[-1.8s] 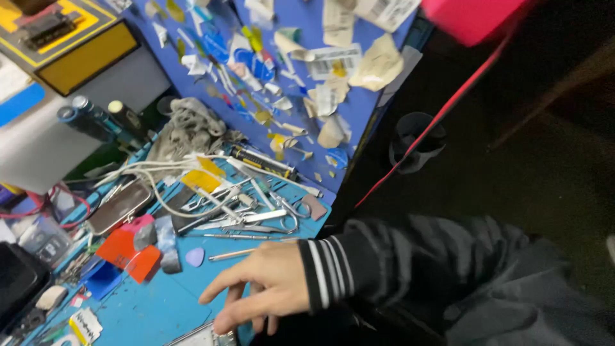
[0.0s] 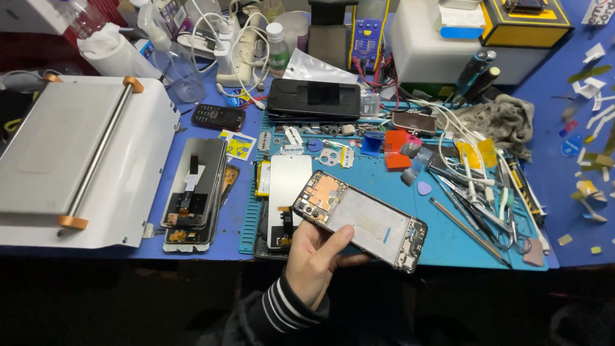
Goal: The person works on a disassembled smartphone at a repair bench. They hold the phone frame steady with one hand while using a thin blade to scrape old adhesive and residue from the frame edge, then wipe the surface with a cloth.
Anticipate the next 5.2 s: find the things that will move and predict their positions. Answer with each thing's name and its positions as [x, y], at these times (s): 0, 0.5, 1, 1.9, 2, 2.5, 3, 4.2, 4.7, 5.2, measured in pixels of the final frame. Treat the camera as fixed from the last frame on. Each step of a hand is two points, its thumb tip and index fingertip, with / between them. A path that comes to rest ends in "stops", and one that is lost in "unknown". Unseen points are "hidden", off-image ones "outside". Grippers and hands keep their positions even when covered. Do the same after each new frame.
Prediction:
smartphone frame: [359, 222] [285, 224] [238, 238] [389, 213] [386, 216] [357, 233] [362, 239] [362, 238] [382, 228] [379, 223]
white foam sheet: hidden [480, 224] [361, 233] stops
left hand: [349, 228]/[349, 206] [266, 248]/[258, 210] [238, 257]/[217, 215] [357, 306]/[362, 256] [341, 316]/[356, 274] [351, 243]/[344, 204] [358, 277]/[348, 195] [353, 277]/[361, 188] [390, 256]/[382, 176] [386, 246]/[384, 194]

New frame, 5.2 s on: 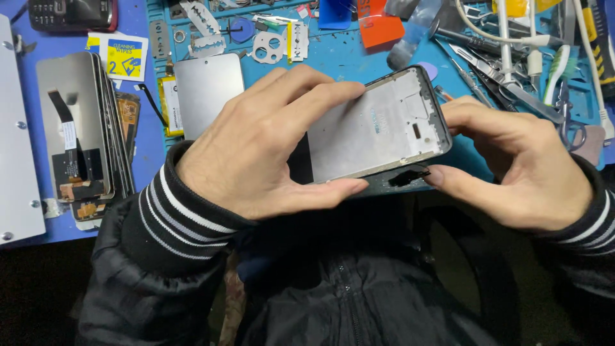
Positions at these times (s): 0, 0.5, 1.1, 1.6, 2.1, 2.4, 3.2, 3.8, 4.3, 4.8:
smartphone frame: [354, 135] [356, 130] [350, 144] [337, 147] [335, 150] [334, 152] [333, 161] stops
small black circuit board: [408, 177] [424, 158] [444, 179] [435, 176] [431, 176] [432, 179] [433, 123] [201, 106] [201, 123] [201, 123]
left hand: [364, 185]/[359, 92] [367, 181]/[354, 92] [368, 184]/[357, 107] [417, 157]/[412, 170] [418, 168]/[408, 181] [412, 169]/[407, 184] [304, 267]/[328, 251] [235, 276]/[261, 262] [241, 269]/[259, 259] [318, 222]/[337, 187]
right hand: [430, 175]/[418, 126] [432, 167]/[434, 129] [451, 185]/[462, 148] [441, 191]/[448, 171] [439, 188]/[456, 170] [438, 181]/[448, 173] [443, 129]/[442, 113] [203, 105]/[198, 98] [193, 110]/[185, 100] unknown

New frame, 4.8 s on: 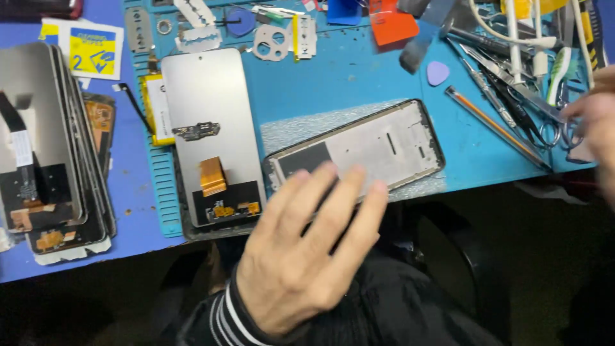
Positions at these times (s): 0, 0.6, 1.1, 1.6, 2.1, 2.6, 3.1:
smartphone frame: [356, 157] [371, 148] [384, 158] [388, 172] [423, 179] [447, 157] [404, 147]
white foam sheet: [352, 152] [352, 152] [352, 152] [352, 152] [361, 141] [389, 127] [378, 127]
left hand: [367, 235]/[379, 194] [392, 179]/[375, 127] [385, 196]/[355, 113] [374, 239]/[360, 173] [348, 223]/[339, 116] [395, 217]/[334, 68] [409, 200]/[328, 108]

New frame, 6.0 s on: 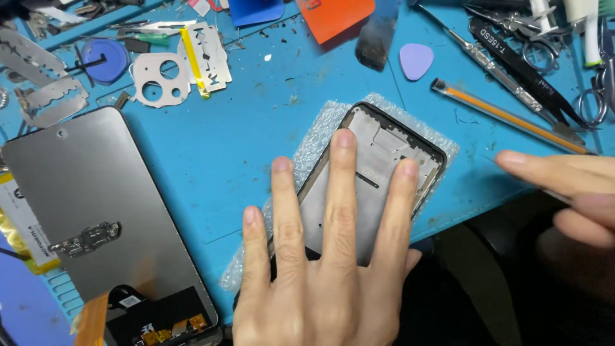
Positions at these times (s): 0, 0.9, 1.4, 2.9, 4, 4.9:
smartphone frame: [357, 197] [350, 220] [334, 223] [322, 226] stops
metal scalpel: hidden [501, 264] [497, 263] [474, 237] [461, 218] [447, 218]
left hand: [414, 221]/[412, 157] [391, 242]/[417, 174] [383, 233]/[407, 172] [389, 238]/[397, 181] [386, 242]/[391, 187] [381, 237]/[385, 184]

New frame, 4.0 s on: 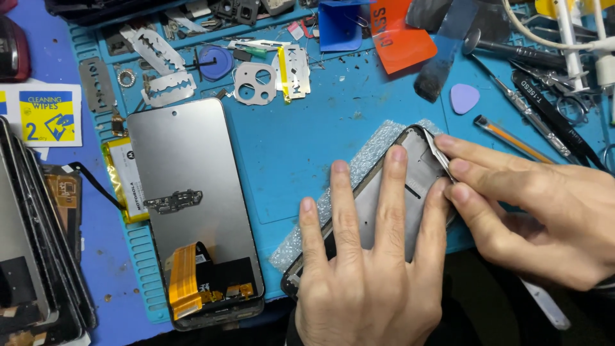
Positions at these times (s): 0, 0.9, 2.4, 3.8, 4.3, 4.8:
smartphone frame: [375, 210] [371, 209] [362, 207] stops
metal scalpel: [490, 226] [480, 221] [458, 203] [462, 206] [457, 204] [455, 206]
left hand: [434, 225]/[441, 182] [429, 221]/[435, 179] [410, 214]/[412, 174] stops
right hand: [463, 205]/[448, 166] [460, 207]/[442, 161] [433, 184]/[430, 168] [447, 192]/[442, 190] [441, 195]/[434, 188] [436, 198]/[428, 183]

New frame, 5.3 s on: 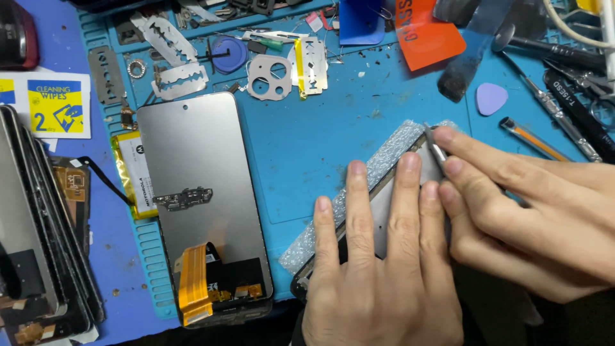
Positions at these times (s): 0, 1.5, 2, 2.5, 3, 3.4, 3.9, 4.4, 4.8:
smartphone frame: [381, 211] [436, 226] [445, 233] [422, 216] [411, 213] stops
white foam sheet: [373, 200] [432, 209] [440, 221] [422, 210] [409, 207] stops
metal scalpel: [479, 219] hidden outside [611, 245] [580, 233] [578, 236] [572, 234] stops
left hand: [434, 229]/[436, 181] [444, 295]/[435, 187] [402, 290]/[484, 211] [529, 244]/[542, 218] [506, 227]/[512, 217] [506, 228]/[508, 216] stops

